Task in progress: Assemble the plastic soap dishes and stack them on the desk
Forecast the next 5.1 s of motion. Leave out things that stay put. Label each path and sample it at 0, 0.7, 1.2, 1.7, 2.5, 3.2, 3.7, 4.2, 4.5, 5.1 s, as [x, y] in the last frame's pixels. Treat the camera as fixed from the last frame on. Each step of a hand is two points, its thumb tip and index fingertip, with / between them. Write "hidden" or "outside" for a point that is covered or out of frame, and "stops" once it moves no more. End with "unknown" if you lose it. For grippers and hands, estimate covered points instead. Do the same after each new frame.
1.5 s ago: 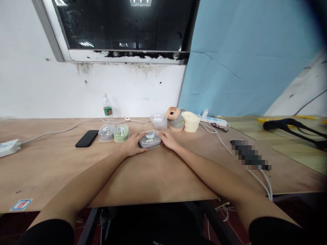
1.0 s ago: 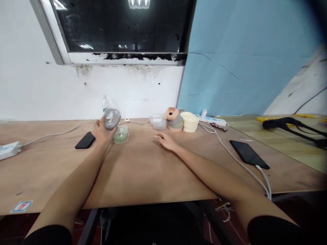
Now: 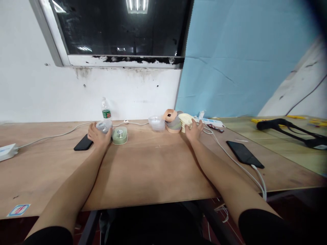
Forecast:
cream soap dish base: [187, 119] [188, 109] [147, 144] [149, 144] [149, 144] [149, 144] [148, 148] [148, 148] hidden hidden
peach soap dish tray: [170, 115] [170, 115] [170, 115] [169, 115] [169, 116] [171, 112] [145, 138] [147, 139] [148, 143] [146, 142]
left hand: [111, 128]/[95, 122] [135, 140]/[135, 133] [141, 147]/[141, 141] [146, 155]/[147, 148] [145, 153]/[147, 147] [145, 150]/[147, 140] [134, 139]/[135, 131] [138, 136]/[138, 131] [142, 139]/[137, 144] [139, 137]/[135, 141]
right hand: [187, 126]/[193, 120] [184, 122]/[185, 120] [156, 139]/[155, 139] [173, 122]/[172, 116] [170, 125]/[170, 119] [175, 123]/[176, 121] [159, 141]/[156, 135] [159, 132]/[162, 140] [157, 136]/[160, 142] [155, 135]/[158, 142]

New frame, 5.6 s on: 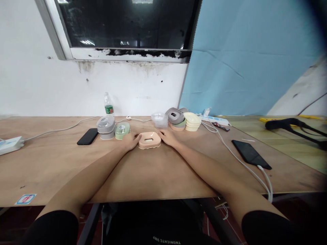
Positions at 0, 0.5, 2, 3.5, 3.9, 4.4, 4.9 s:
peach soap dish tray: [150, 140] [150, 141] [150, 143] [148, 137] [127, 125] [127, 125] [124, 125]
clear plastic lid: hidden [158, 119] [150, 137] [148, 133] [126, 122] [127, 121] [123, 122]
left hand: [141, 135]/[141, 137] [141, 135]/[140, 139] [142, 135]/[142, 134] [145, 146]/[144, 128] [130, 130]/[120, 119] [130, 130]/[123, 120] [128, 128]/[123, 121]
right hand: [158, 132]/[160, 137] [161, 125]/[162, 117] [156, 135]/[164, 138] [158, 130]/[160, 137] [154, 136]/[158, 139] [154, 137]/[157, 139] [169, 122]/[168, 121]

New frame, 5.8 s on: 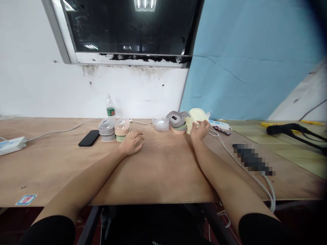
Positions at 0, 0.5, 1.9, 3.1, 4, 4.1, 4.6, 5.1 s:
cream soap dish base: [198, 116] [146, 141] [155, 146] [153, 151] hidden hidden hidden hidden
grey soap dish tray: [175, 118] [175, 118] [179, 114] [153, 140] [153, 145] stops
left hand: [143, 144]/[144, 140] [142, 141]/[142, 131] [149, 153]/[150, 146] [144, 140]/[145, 138] [143, 141]/[142, 140] [143, 141]/[142, 139] [143, 141]/[142, 140] [143, 139]/[139, 132]
right hand: [195, 123]/[197, 122] [155, 146]/[154, 144] [182, 123]/[181, 122] [161, 135]/[160, 137] [163, 128]/[163, 124] [164, 128]/[164, 126] [165, 127]/[167, 125] [165, 127]/[167, 124]

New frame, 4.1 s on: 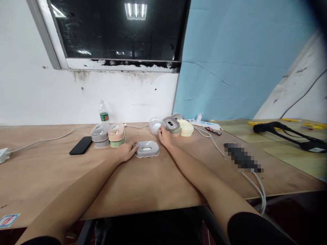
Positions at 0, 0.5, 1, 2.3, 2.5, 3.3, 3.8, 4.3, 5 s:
grey soap dish tray: [147, 149] [148, 149] [147, 149] [147, 150] [146, 149] [140, 143] [136, 141] [134, 140] [133, 139]
clear plastic lid: [155, 125] [156, 124] [154, 126] [147, 144] [146, 144] [140, 139] [135, 136] [133, 136] [133, 134]
left hand: [138, 146]/[138, 144] [138, 146]/[138, 144] [138, 144]/[134, 136] [138, 144]/[134, 148] [137, 143]/[138, 138] [138, 145]/[134, 137] [140, 148]/[137, 137] [138, 147]/[134, 137] [138, 148]/[134, 137]
right hand: [159, 131]/[159, 129] [160, 131]/[162, 128] [160, 130]/[162, 128] [152, 138]/[159, 145] [152, 136]/[159, 144] [148, 143]/[153, 146] [146, 147]/[143, 140] [152, 139]/[150, 137] [189, 130]/[193, 127]

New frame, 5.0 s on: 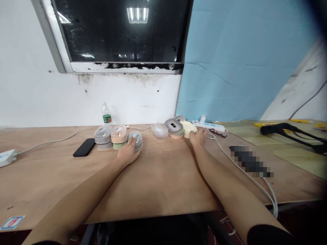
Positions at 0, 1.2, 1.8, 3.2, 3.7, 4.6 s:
cream soap dish base: [190, 127] [158, 152] [155, 153] hidden hidden hidden
grey soap dish tray: [174, 125] [174, 125] [174, 126] [153, 152] [152, 153] [150, 154]
clear plastic lid: [160, 130] [160, 130] [160, 130] [158, 128] [160, 132] [150, 145]
left hand: [141, 150]/[136, 138] [138, 149]/[136, 137] [148, 161]/[147, 159] [145, 147]/[143, 148] [147, 150]/[142, 144] [147, 149]/[140, 140]
right hand: [192, 131]/[196, 128] [166, 138]/[165, 137] [177, 131]/[175, 130] [162, 138]/[159, 134] [164, 135]/[162, 131] [157, 140]/[155, 141]

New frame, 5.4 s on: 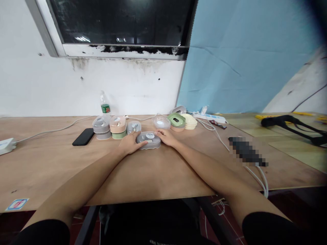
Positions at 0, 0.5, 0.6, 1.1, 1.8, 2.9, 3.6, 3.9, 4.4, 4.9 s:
grey soap dish tray: [149, 142] [149, 143] [149, 143] [150, 143] [151, 141] [134, 127] stops
clear plastic lid: [149, 136] [149, 137] [149, 137] [150, 137] [152, 136] [134, 121] stops
cream soap dish base: [190, 120] [190, 120] [190, 120] [190, 120] [190, 120] [190, 120] [190, 119] [198, 110] [149, 145] [152, 146]
left hand: [146, 142]/[141, 132] [147, 142]/[141, 133] [147, 142]/[142, 132] [145, 148]/[143, 132] [147, 151]/[147, 133] [135, 132]/[131, 121] [145, 147]/[146, 145] [145, 146]/[145, 144] [147, 149]/[147, 141] [149, 154]/[150, 146]
right hand: [155, 132]/[153, 134] [154, 134]/[153, 132] [154, 134]/[153, 132] [154, 135]/[153, 133] [157, 132]/[156, 134] [163, 126]/[162, 124] [187, 125]/[189, 123] [193, 120]/[194, 118] [158, 147]/[154, 144] [179, 127]/[175, 124]

